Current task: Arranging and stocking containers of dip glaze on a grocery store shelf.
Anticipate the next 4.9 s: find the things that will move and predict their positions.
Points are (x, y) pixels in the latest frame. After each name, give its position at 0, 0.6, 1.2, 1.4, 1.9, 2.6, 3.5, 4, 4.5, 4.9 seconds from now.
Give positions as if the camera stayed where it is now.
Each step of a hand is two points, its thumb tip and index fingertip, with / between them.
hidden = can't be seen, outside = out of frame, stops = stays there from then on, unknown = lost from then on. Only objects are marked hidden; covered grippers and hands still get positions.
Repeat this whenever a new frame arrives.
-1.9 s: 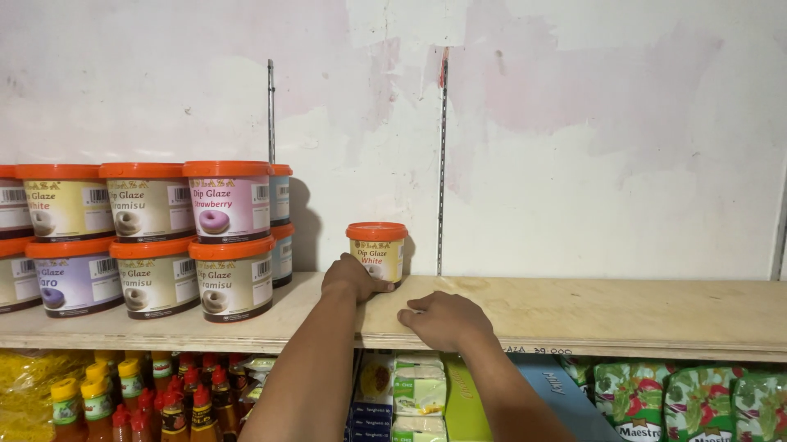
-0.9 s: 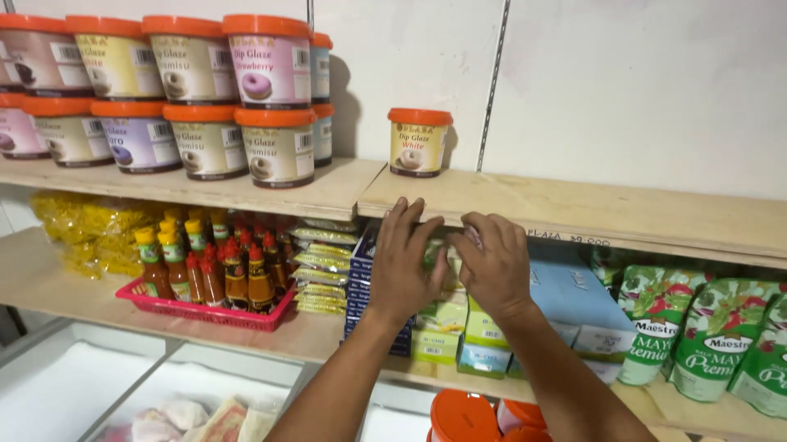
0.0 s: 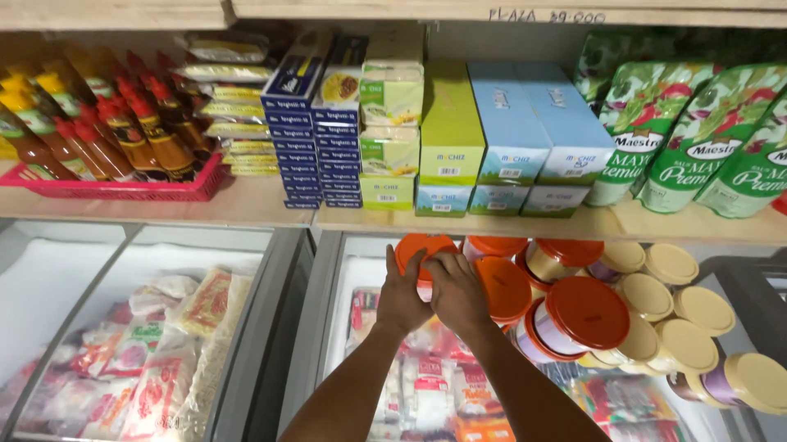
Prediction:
pink strawberry dip glaze tub with orange lid: (425, 262) (413, 274) (412, 394) (431, 403) (440, 388) (482, 421) (432, 354) (463, 404) (464, 393) (439, 377)
small pink wiping cloth: hidden hidden hidden hidden hidden hidden (456, 404) (477, 359) (471, 377) (466, 392)
left hand: (441, 298)/(424, 248) (430, 300)/(402, 263) (405, 373)/(386, 356) (423, 384)/(402, 365) (441, 382)/(397, 373) (459, 391)/(468, 387) (453, 354)/(401, 336) (455, 386)/(445, 371) (461, 369)/(451, 373) (444, 359)/(409, 356)
right hand: (434, 278)/(426, 264) (460, 289)/(454, 277) (443, 344)/(431, 352) (457, 358)/(442, 373) (454, 379)/(461, 365) (466, 392)/(450, 400) (468, 401)/(455, 387) (476, 370)/(457, 372) (477, 378)/(460, 377) (467, 383)/(454, 375)

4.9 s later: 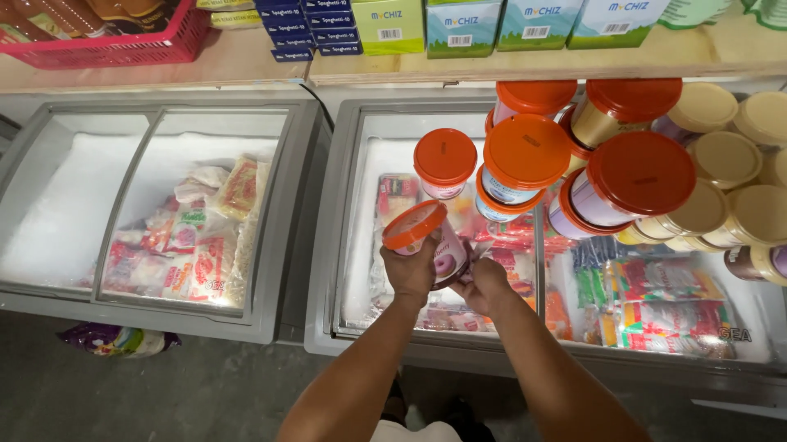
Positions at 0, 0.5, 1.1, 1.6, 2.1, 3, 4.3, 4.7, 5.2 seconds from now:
pink strawberry dip glaze tub with orange lid: (427, 244) (401, 233) (411, 213) (409, 52) outside outside outside outside outside
small pink wiping cloth: (469, 266) (438, 288) (467, 226) (494, 86) outside outside outside outside outside
left hand: (439, 231)/(408, 230) (422, 227)/(377, 229) (436, 224)/(385, 190) (442, 75)/outside outside outside outside outside outside
right hand: (470, 258)/(457, 251) (444, 274)/(438, 284) (462, 222)/(458, 215) (485, 80)/(484, 63) outside outside outside outside outside

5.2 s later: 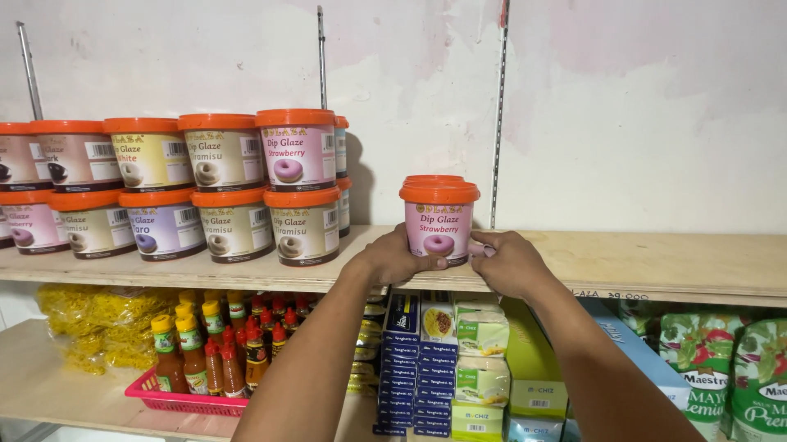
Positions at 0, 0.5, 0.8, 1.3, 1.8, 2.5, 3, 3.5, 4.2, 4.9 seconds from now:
small pink wiping cloth: (481, 248) (478, 250) (480, 250) (488, 265) (530, 407) outside outside outside outside outside
left hand: (449, 270)/(432, 234) (447, 268)/(436, 236) (448, 269)/(426, 232) (459, 268)/(397, 218) (517, 407)/(509, 377) outside outside outside outside outside
right hand: (477, 262)/(473, 236) (475, 263)/(472, 236) (476, 266)/(473, 237) (484, 265)/(479, 242) (529, 411)/(518, 387) outside outside outside outside outside

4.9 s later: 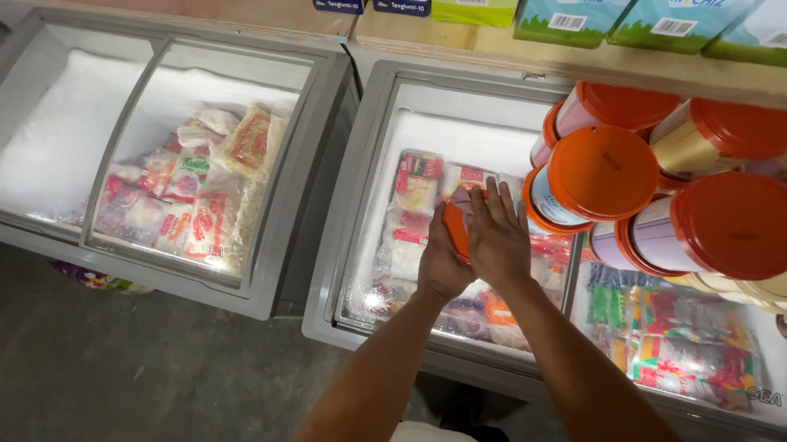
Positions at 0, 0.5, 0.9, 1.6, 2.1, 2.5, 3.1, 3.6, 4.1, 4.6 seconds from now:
pink strawberry dip glaze tub with orange lid: (467, 230) (474, 224) (471, 224) (468, 240) (477, 257) (480, 238) (463, 208) (467, 219) (471, 214) (501, 167)
small pink wiping cloth: (465, 199) (449, 207) (479, 218) hidden hidden (529, 215) (503, 249) (478, 281) hidden hidden
left hand: (489, 259)/(438, 200) (475, 236)/(443, 205) (485, 249)/(436, 198) (436, 206)/(443, 221) (434, 216)/(475, 232) (488, 220)/(472, 215) (441, 195)/(459, 190) (438, 196)/(459, 197) (486, 211)/(467, 171) (487, 174)/(482, 97)
right hand: (471, 218)/(476, 189) (462, 222)/(467, 192) (494, 228)/(493, 207) (512, 228)/(496, 232) (519, 224)/(496, 228) (525, 225)/(511, 221) (475, 246)/(467, 238) (511, 224)/(477, 257) (514, 223)/(495, 236) (552, 176)/(512, 166)

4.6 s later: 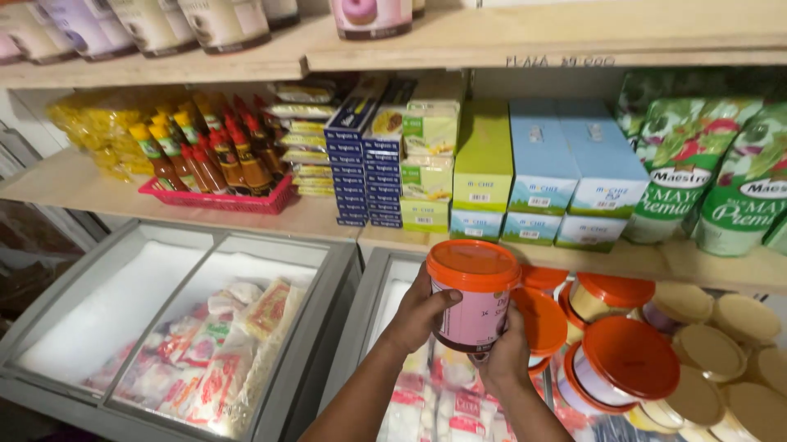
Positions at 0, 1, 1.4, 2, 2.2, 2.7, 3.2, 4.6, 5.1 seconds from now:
pink strawberry dip glaze tub with orange lid: (472, 296) outside outside outside outside outside outside outside outside
small pink wiping cloth: hidden (466, 118) outside outside outside outside outside (371, 15) (432, 106)
left hand: (460, 297)/(452, 255) outside outside outside outside outside outside outside (408, 73)/(357, 9)
right hand: (510, 303)/(483, 298) outside/(463, 1) outside outside outside outside outside outside (421, 110)/(409, 65)

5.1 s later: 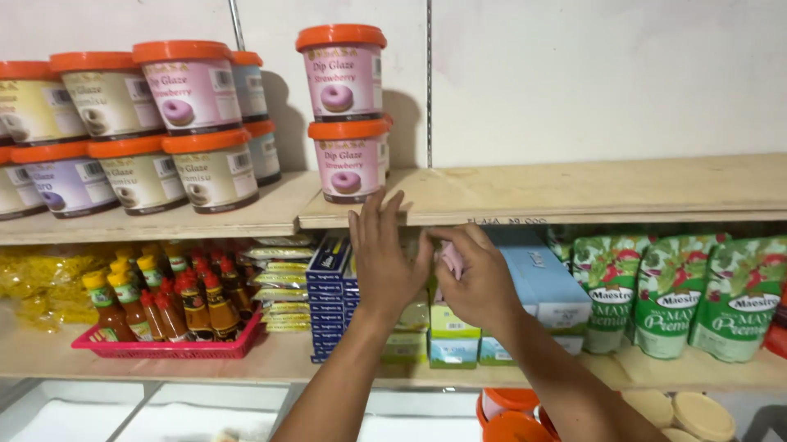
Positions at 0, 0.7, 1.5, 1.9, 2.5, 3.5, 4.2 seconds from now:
light blue dip glaze tub with orange lid: (516, 431) (516, 431) outside (521, 441) (521, 435) outside outside
small pink wiping cloth: (451, 260) (537, 426) hidden hidden outside outside outside
left hand: (427, 235)/(392, 193) (520, 418)/(523, 392) outside/(503, 425) outside/(472, 414) outside/(496, 420) outside outside
right hand: (442, 263)/(432, 231) (527, 430)/(519, 404) outside/(519, 440) outside/(522, 439) outside/(547, 425) outside outside

